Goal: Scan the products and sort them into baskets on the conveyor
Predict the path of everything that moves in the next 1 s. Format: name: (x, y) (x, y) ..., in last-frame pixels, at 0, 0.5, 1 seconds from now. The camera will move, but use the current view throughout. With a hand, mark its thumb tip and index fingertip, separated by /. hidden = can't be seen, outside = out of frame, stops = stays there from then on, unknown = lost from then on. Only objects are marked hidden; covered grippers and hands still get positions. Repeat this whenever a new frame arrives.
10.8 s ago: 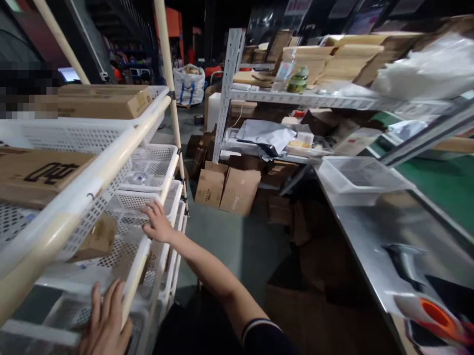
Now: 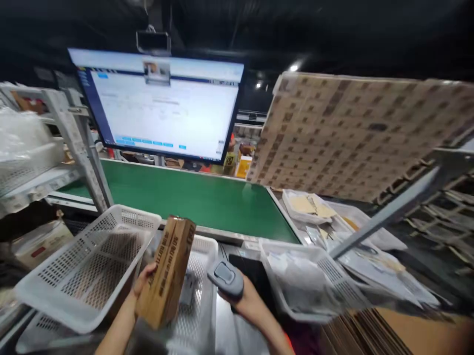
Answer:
long brown cardboard box: (167, 271) (180, 266) (172, 279)
gray handheld barcode scanner: (226, 280) (220, 298) (215, 311)
empty white perforated plastic basket: (93, 264) (93, 264) (102, 257)
left hand: (159, 263)/(167, 266) (187, 277)/(176, 262) (61, 250)/(49, 258)

